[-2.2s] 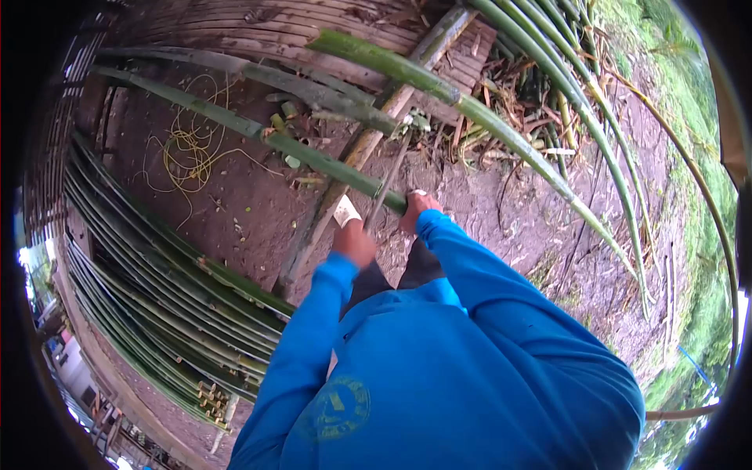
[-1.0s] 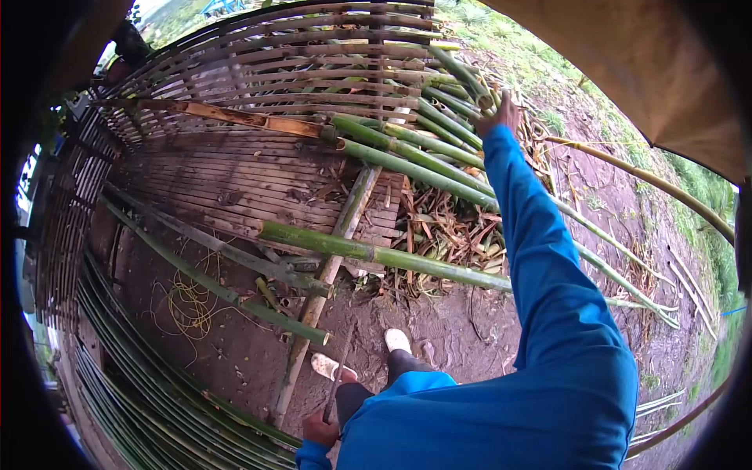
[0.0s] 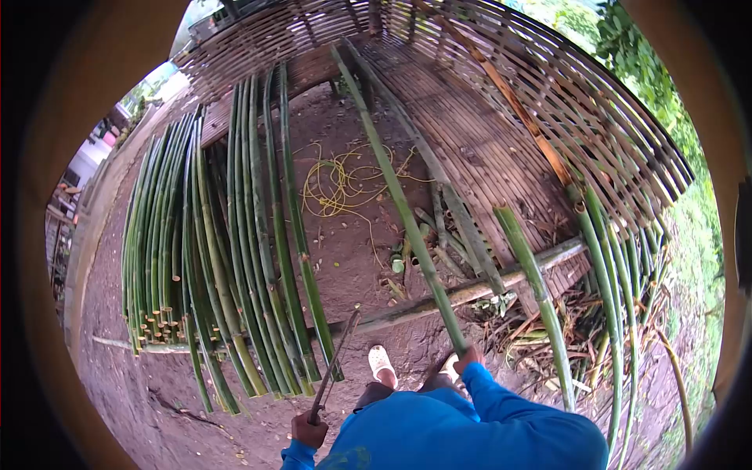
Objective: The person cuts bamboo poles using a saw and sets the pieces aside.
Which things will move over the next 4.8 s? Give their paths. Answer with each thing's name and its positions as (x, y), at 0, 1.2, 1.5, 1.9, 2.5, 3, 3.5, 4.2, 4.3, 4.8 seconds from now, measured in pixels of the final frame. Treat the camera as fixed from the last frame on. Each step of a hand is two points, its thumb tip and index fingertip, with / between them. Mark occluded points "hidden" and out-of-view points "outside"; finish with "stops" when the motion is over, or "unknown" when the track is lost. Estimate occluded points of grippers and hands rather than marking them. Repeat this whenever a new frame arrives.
bow saw: (335, 362) (343, 341) (349, 334) (407, 346) (408, 334) (381, 307) (418, 280) (440, 277) (428, 258) (428, 246)
green bamboo pole: (402, 206) (245, 271) (260, 264) hidden hidden hidden hidden hidden hidden hidden
thick green bamboo pole: (543, 296) (543, 296) (543, 296) (541, 302) (500, 329) (431, 253) (425, 179) (443, 250) (440, 243) (442, 235)
left hand: (323, 422)/(318, 424) (338, 424)/(326, 435) (345, 417)/(335, 428) (383, 408)/(375, 410) (383, 393)/(375, 395) (358, 359)/(351, 361) (390, 326)/(385, 325) (426, 307)/(419, 311) (418, 291)/(412, 292) (416, 285)/(410, 286)
right hand: (458, 361)/(467, 349) (340, 390)/(332, 377) (444, 356)/(449, 346) (552, 369)/(570, 349) (531, 393)/(538, 384) (469, 328)/(477, 323) (486, 241)/(512, 222) (517, 391)/(524, 386) (506, 386)/(516, 378) (487, 408)/(495, 398)

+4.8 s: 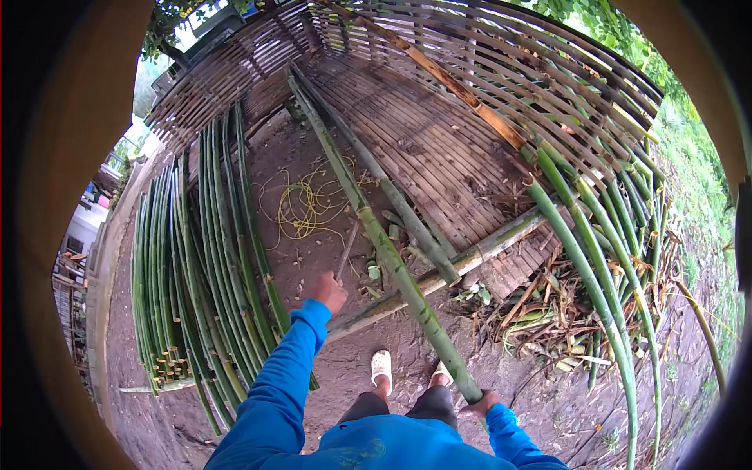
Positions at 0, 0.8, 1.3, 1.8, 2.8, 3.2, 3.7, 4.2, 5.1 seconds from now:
bow saw: (347, 250) (372, 308) (421, 302) (422, 301) (432, 331) (415, 343) (437, 330) (423, 336) (411, 345)
thick green bamboo pole: (378, 235) (389, 219) (409, 241) (417, 250) (399, 282) (393, 272) (385, 259) (375, 263) (369, 261)
left hand: (341, 291)/(335, 292) (332, 369)/(315, 369) (368, 334)/(362, 335) (374, 333)/(369, 336) (384, 360)/(379, 361) (372, 372)/(373, 366) (388, 363)/(388, 358) (381, 364)/(382, 360) (371, 379)/(372, 372)
right hand: (461, 409)/(474, 398) (467, 338)/(472, 328) (469, 338)/(472, 331) (470, 340)/(471, 333) (438, 378)/(442, 366) (433, 376)/(440, 368) (433, 378)/(440, 365) (424, 379)/(435, 367) (421, 380)/(432, 370)

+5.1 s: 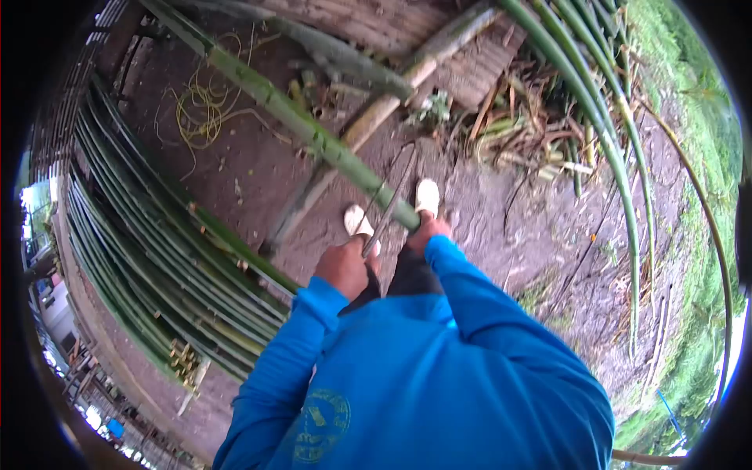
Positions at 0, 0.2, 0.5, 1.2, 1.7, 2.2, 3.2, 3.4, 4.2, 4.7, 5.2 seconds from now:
bow saw: (391, 197) (363, 254) (401, 175) (353, 257) (364, 220) (383, 189) (370, 208) (337, 297) (281, 246) (249, 262) (220, 252)
thick green bamboo pole: (288, 114) (282, 111) (290, 119) (273, 127) (275, 136) (276, 133) (206, 114) stops
tapered green bamboo pole: hidden hidden hidden hidden hidden hidden (422, 200) (439, 157) (326, 158) (324, 139) (218, 61)
left hand: (362, 267)/(358, 256) (328, 327)/(326, 307) (369, 226)/(363, 221) (320, 316)/(316, 310) (329, 273)/(330, 269) (348, 250)/(349, 238) (349, 265)/(348, 255) (311, 344)/(308, 344) (284, 339)/(278, 350) (282, 354)/(276, 367) (270, 346)/(265, 358)
right hand: (415, 232)/(422, 215) (417, 233)/(424, 216) (419, 232)/(421, 218) (407, 243)/(411, 230) (404, 246)/(411, 227) (408, 247)/(410, 228) (431, 226)/(438, 211) (444, 190)/(450, 170) (446, 259)/(451, 238) (445, 248)/(449, 229) (378, 173)/(391, 122)

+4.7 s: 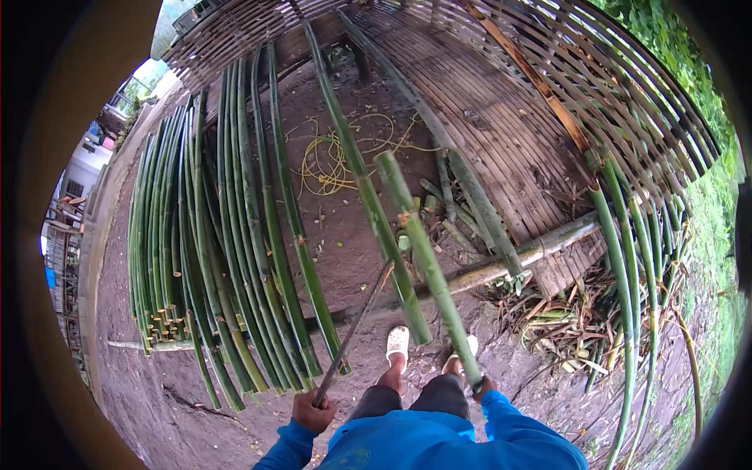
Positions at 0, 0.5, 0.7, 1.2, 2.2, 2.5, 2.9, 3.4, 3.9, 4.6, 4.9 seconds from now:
bow saw: (356, 323) (345, 302) (351, 311) (357, 319) (424, 314) (454, 320) (497, 297) (493, 294) (504, 321) (508, 326) (511, 319)
tapered green bamboo pole: (429, 264) (417, 161) (414, 163) (395, 120) (439, 185) (476, 204) (484, 207) (484, 212) (474, 244) stops
left hand: (331, 403)/(320, 409) (331, 392)/(320, 398) (336, 395)/(324, 401) (339, 402)/(328, 407) (387, 375)/(376, 376) (401, 386)/(389, 384) (438, 335)/(431, 334) (434, 331)/(427, 333) (462, 351)/(458, 348) (461, 358)/(456, 357) (466, 354)/(460, 353)
right hand: (472, 393)/(482, 380) (474, 317)/(503, 287) (479, 347)/(495, 333) (454, 244)/(473, 218) (499, 338)/(510, 321) (521, 331)/(527, 319) (525, 325)/(526, 320) (520, 337)/(521, 330) (495, 362)/(505, 355) (493, 339)/(493, 338) (493, 340)/(493, 338)

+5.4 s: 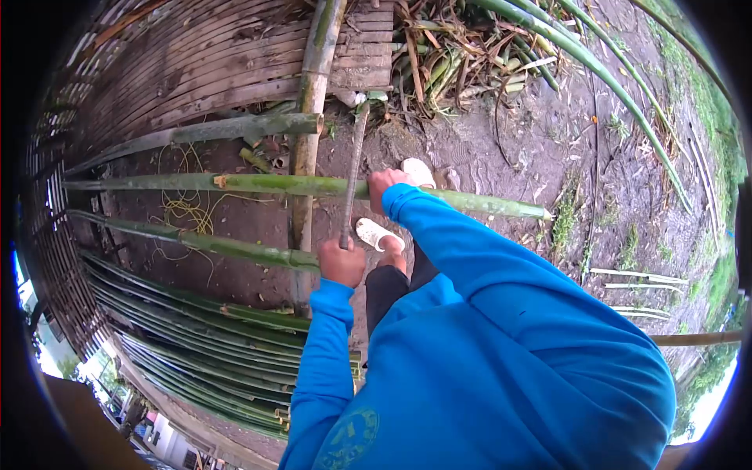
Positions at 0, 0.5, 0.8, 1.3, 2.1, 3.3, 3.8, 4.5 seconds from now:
bow saw: (354, 174) (354, 200) (355, 220) (353, 271) (361, 195) (375, 249) (371, 261) (371, 306)
tapered green bamboo pole: (244, 183) (246, 201) (247, 222) (248, 215) (250, 208) (168, 206) stops
short bamboo offcut: hidden hidden hidden hidden hidden (384, 195) (583, 190) hidden
left hand: (351, 250)/(349, 256) (354, 264)/(351, 265) (369, 276)/(352, 275) (367, 341)/(349, 345) (364, 267)/(360, 273) (384, 301)/(376, 287) (377, 302)/(371, 300) (396, 357)/(386, 359)
right hand: (380, 200)/(380, 196) (377, 219)/(376, 214) (375, 237)/(375, 235) (383, 227)/(383, 222) (385, 218)/(385, 213) (391, 204)/(393, 194) (519, 167)/(515, 156) (450, 105)/(447, 79)

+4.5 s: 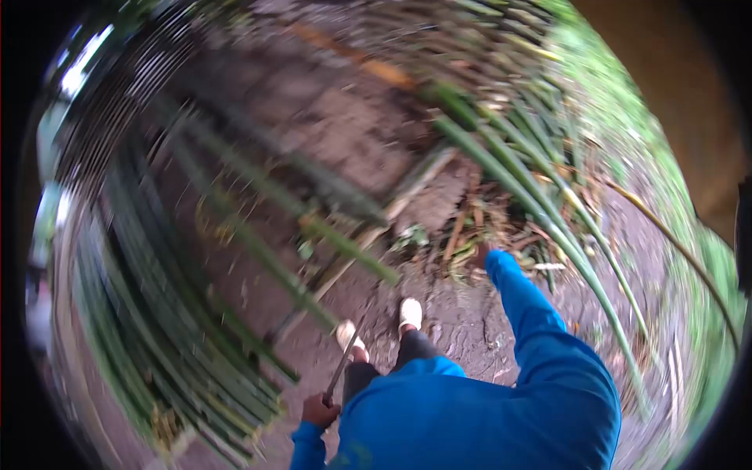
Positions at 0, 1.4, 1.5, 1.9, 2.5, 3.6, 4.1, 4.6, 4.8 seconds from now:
bow saw: (344, 358) (254, 363) (251, 362) (235, 368) (224, 378) (246, 356) (257, 339) (319, 321) (313, 314)
thick green bamboo pole: (247, 235) (230, 219) (221, 223) (185, 272) (163, 347) (163, 347) hidden hidden hidden
tapered green bamboo pole: (294, 209) (294, 209) (294, 209) (294, 209) (258, 180) (239, 247) hidden hidden hidden
long curved green bamboo pole: (558, 235) (558, 235) (558, 235) (558, 235) (558, 235) (558, 235) (558, 235) (558, 235) (555, 214)
left hand: (338, 406)/(327, 405) (281, 428)/(276, 439) (282, 430)/(276, 441) (277, 440)/(275, 452) (276, 438)/(274, 450) (286, 426)/(279, 436) (288, 415)/(280, 422) (327, 389)/(318, 394) (323, 381)/(306, 377)
right hand: (469, 261)/(475, 245) (375, 318)/(383, 298) (377, 315)/(384, 296) (304, 348)/(306, 332) (366, 278)/(378, 261) (385, 307)/(385, 299) (333, 352)/(323, 339) (531, 225)/(541, 207) (530, 210)/(535, 195)

